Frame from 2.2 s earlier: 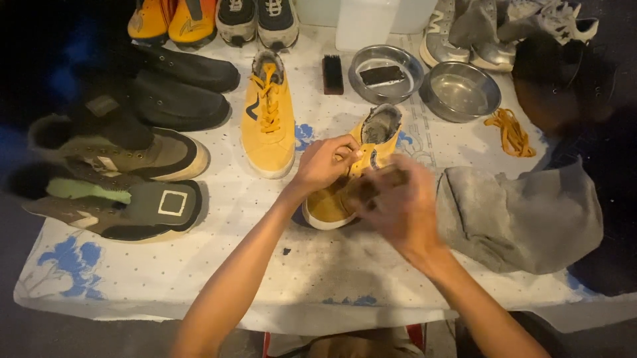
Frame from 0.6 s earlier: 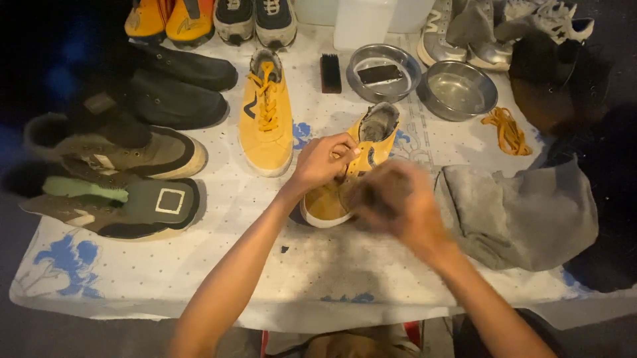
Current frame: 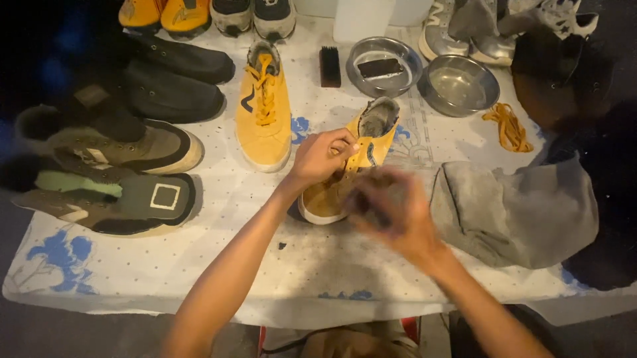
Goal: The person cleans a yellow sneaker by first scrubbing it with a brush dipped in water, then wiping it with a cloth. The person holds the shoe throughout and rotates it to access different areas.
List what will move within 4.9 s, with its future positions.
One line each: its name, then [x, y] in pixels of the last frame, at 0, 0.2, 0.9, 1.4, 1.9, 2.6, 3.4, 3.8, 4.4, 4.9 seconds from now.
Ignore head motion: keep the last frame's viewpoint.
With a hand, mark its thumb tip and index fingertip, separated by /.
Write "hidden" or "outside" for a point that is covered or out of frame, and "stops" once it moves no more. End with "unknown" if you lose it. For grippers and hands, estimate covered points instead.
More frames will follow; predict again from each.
wooden scrub brush: [368, 202] [385, 180] [375, 189] [373, 192] [362, 195] [404, 158] [373, 189] [348, 214] stops
right hand: [365, 195]/[382, 163] [367, 203]/[384, 167] [353, 204]/[368, 173] [386, 170]/[403, 143] [354, 211]/[363, 180] [392, 177]/[402, 147] [356, 200]/[367, 170] [340, 244]/[347, 205] [339, 245]/[341, 211] [343, 243]/[348, 204]

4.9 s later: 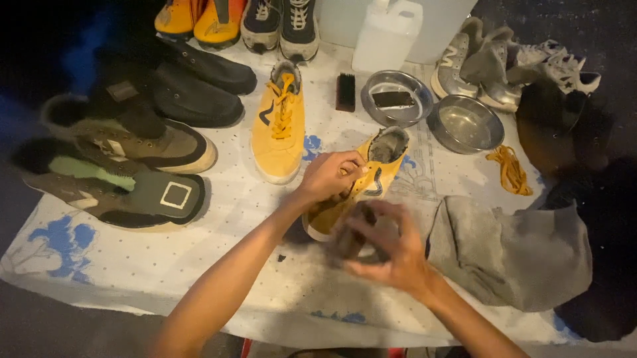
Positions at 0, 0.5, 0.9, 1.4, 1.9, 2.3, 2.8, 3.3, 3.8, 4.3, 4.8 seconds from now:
wooden scrub brush: [350, 234] [379, 207] [398, 173] [400, 172] [394, 176] [370, 215] [363, 237] [367, 231] [360, 241] [356, 234] [361, 222]
right hand: [345, 262]/[353, 224] [364, 230]/[369, 198] [391, 199]/[399, 168] [388, 196]/[398, 164] [387, 195]/[396, 164] [365, 245]/[368, 211] [357, 272]/[359, 237] [360, 263]/[365, 229] [349, 272]/[361, 233] [340, 258]/[358, 220] [336, 244]/[358, 210]

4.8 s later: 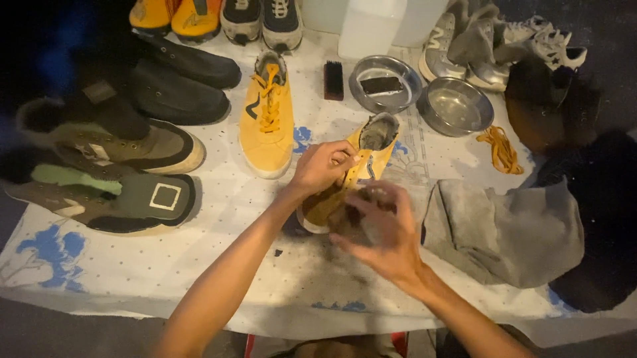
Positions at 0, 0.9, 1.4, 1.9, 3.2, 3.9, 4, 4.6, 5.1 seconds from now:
yellow sneaker without laces: [349, 175] [348, 176] [349, 174] [348, 175] [333, 175] [333, 172] [333, 172] stops
wooden scrub brush: [353, 213] [397, 168] [394, 181] [400, 176] [446, 144] [428, 153] [431, 153] stops
grey cloth: [504, 233] [504, 233] [504, 233] [504, 233] [504, 233] [504, 233] [504, 233] [494, 232] [480, 226]
left hand: [353, 159]/[355, 161] [352, 159]/[355, 160] [352, 156]/[356, 159] [352, 159]/[354, 160] [340, 157]/[342, 154] [331, 153]/[336, 155] [334, 154]/[336, 155] [347, 155]/[341, 162] [341, 155]/[338, 160]
right hand: [329, 236]/[350, 201] [374, 186]/[391, 157] [376, 196]/[392, 166] [379, 192]/[400, 167] [468, 140]/[459, 135] [406, 171]/[465, 129] [408, 172]/[468, 129] [461, 217]/[461, 209] [520, 226]/[564, 181]

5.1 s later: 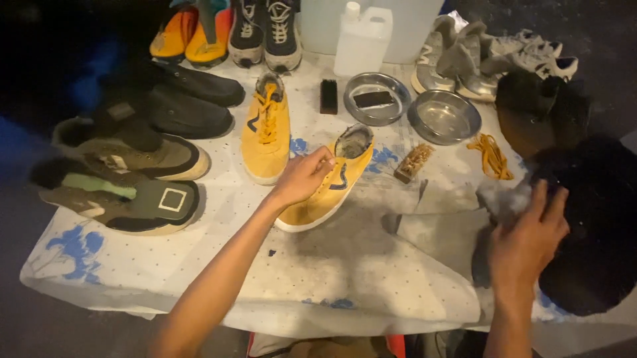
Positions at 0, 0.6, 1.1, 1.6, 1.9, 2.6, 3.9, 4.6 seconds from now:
grey cloth: [468, 229] [433, 207] [388, 199] [393, 202] [389, 204] [391, 208] [387, 210] [385, 213]
left hand: [332, 162]/[330, 168] [339, 163]/[334, 178] [341, 154]/[349, 156] [339, 154]/[348, 161] [345, 156]/[348, 170] [340, 161]/[337, 180] [334, 157]/[329, 176] [332, 159]/[324, 178]
right hand: [506, 227]/[544, 182] [433, 189]/[427, 185] [380, 166]/[368, 156] [373, 184]/[372, 161] [363, 181]/[367, 155] [406, 192]/[399, 157] [355, 210]/[337, 183] [341, 209]/[330, 183]

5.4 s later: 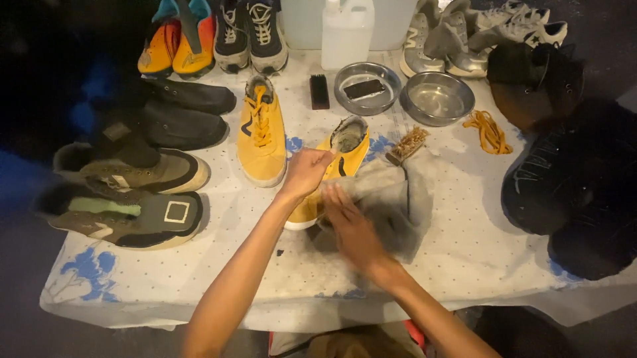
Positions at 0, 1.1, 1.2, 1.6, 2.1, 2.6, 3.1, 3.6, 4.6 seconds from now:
grey cloth: [380, 207] [383, 211] [378, 209] [388, 203] [383, 209] [389, 205] [378, 211] [448, 188] [414, 197]
right hand: [332, 218]/[320, 194] [332, 214]/[323, 187] [319, 229]/[314, 203] [411, 193]/[395, 209] [330, 229]/[310, 211] [344, 205]/[337, 183] [348, 240]/[332, 232] [482, 159]/[478, 150] [471, 165]/[472, 174]

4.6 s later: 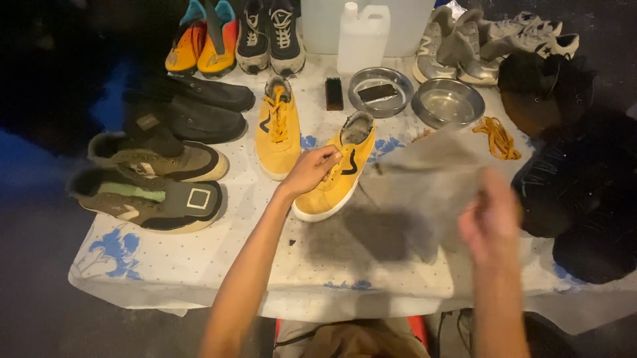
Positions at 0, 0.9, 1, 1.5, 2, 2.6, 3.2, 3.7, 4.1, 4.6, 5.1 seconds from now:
yellow sneaker without laces: [335, 171] [337, 174] [336, 174] [340, 173] [340, 177] [341, 174] [335, 177] [342, 173] [342, 172] [343, 174] [343, 188]
grey cloth: [423, 194] [397, 195] [396, 197] [395, 207] [409, 200] [402, 209] [412, 195] [395, 208] [373, 220] [505, 210] [512, 208]
left hand: [340, 156]/[338, 167] [344, 154]/[344, 168] [343, 155]/[344, 170] [344, 153]/[341, 168] [348, 158]/[344, 167] [340, 149]/[340, 159] [339, 155]/[350, 159] [334, 152]/[345, 155] [344, 154]/[341, 166] [344, 147]/[342, 159] [351, 165]/[362, 156]
right hand: [479, 165]/[480, 174] [351, 180]/[351, 154] [347, 186]/[345, 161] [396, 200]/[387, 204] [377, 178]/[373, 154] [436, 200]/[421, 192] [379, 178]/[384, 153] [320, 210]/[326, 185] [316, 251]/[303, 218] outside/[633, 184] [361, 175]/[383, 180]

